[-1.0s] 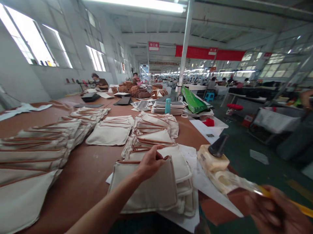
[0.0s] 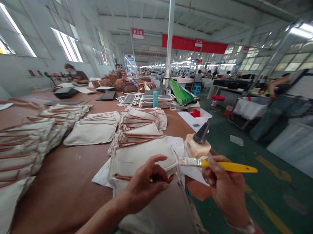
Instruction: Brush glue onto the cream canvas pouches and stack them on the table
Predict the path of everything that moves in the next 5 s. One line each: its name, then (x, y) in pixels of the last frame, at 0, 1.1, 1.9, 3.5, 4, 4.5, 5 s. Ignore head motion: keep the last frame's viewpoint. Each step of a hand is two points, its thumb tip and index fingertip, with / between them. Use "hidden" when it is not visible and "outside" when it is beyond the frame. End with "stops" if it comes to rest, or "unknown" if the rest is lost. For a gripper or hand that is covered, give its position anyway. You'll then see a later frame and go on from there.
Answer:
yellow-handled glue brush: (215, 165) (209, 171) (227, 170) hidden hidden (233, 177) (205, 161)
cream canvas pouch: (154, 208) (157, 214) (146, 177) (80, 137) (84, 138) stops
cream canvas pouch: (137, 156) (137, 156) (137, 156) (137, 156) (141, 159) (149, 158) (168, 189)
left hand: (169, 185)/(167, 160) (174, 189)/(170, 163) (133, 150)/(133, 148) (86, 123)/(95, 111) (150, 144)/(151, 139) (161, 142)/(161, 139) (174, 171)/(180, 165)
right hand: (208, 160)/(208, 163) (212, 164)/(212, 171) (232, 167)/(236, 176) unknown

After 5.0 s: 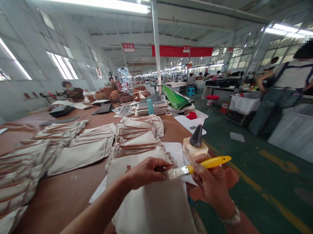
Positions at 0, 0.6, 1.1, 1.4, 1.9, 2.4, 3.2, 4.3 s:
yellow-handled glue brush: (198, 167) (214, 166) (216, 190) (211, 194) (222, 184) (230, 177) (233, 177) (203, 169)
cream canvas pouch: (156, 205) (158, 222) (163, 223) (164, 228) hidden (147, 196) (142, 199) (149, 209)
left hand: (168, 181)/(176, 174) (172, 194)/(173, 188) (171, 199)/(168, 201) (169, 200)/(168, 203) (124, 101)/(165, 125) (149, 161)/(145, 166) (145, 181)/(145, 184) (162, 174)/(161, 175)
right hand: (194, 161)/(194, 165) (209, 160)/(210, 164) (210, 182)/(212, 188) (205, 187)/(205, 192) unknown

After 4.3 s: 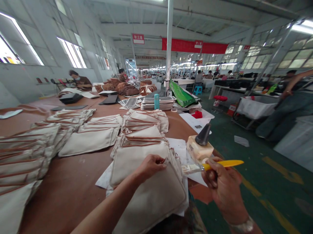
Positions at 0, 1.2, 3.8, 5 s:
yellow-handled glue brush: (211, 166) (206, 168) hidden (231, 173)
cream canvas pouch: (153, 197) (150, 206) (93, 145) (93, 145)
cream canvas pouch: (131, 161) (131, 161) (147, 168) (168, 216)
left hand: (166, 167)/(165, 168) (173, 198)/(172, 201) (163, 150)/(162, 153) (176, 194)/(174, 196)
right hand: (209, 160)/(211, 166) (198, 164)/(199, 170) unknown

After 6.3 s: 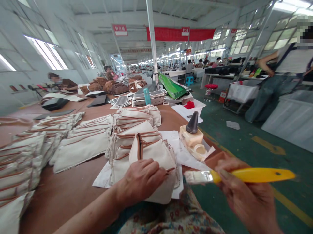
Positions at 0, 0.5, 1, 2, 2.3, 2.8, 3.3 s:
yellow-handled glue brush: (232, 176) (224, 149) (214, 149) (226, 158) (213, 153) (213, 163) (221, 170)
cream canvas pouch: (154, 182) (147, 163) (133, 178) (137, 183) (142, 188) (142, 196) (140, 201)
left hand: (167, 175)/(162, 177) (132, 116)/(138, 137) (143, 150)/(142, 148) (148, 152)/(148, 152) (154, 162)/(154, 154) (151, 177)/(148, 174) (151, 197)/(147, 198)
right hand: (220, 170)/(221, 173) (218, 145)/(217, 150) (209, 147)/(210, 150) (219, 156)/(221, 157) (206, 149)/(206, 152) (206, 158)/(209, 162) (212, 163)/(214, 167)

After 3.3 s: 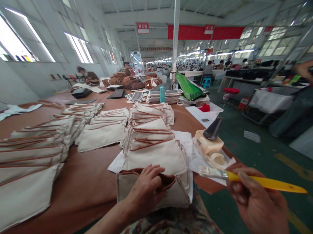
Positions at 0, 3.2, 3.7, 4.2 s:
yellow-handled glue brush: (247, 180) hidden hidden (217, 156)
cream canvas pouch: (153, 192) (90, 136) (100, 137) (100, 137)
cream canvas pouch: (156, 158) (156, 158) (158, 161) (171, 185)
left hand: (162, 190)/(159, 190) (124, 121)/(126, 120) (169, 144)/(167, 143) (183, 163)/(184, 166)

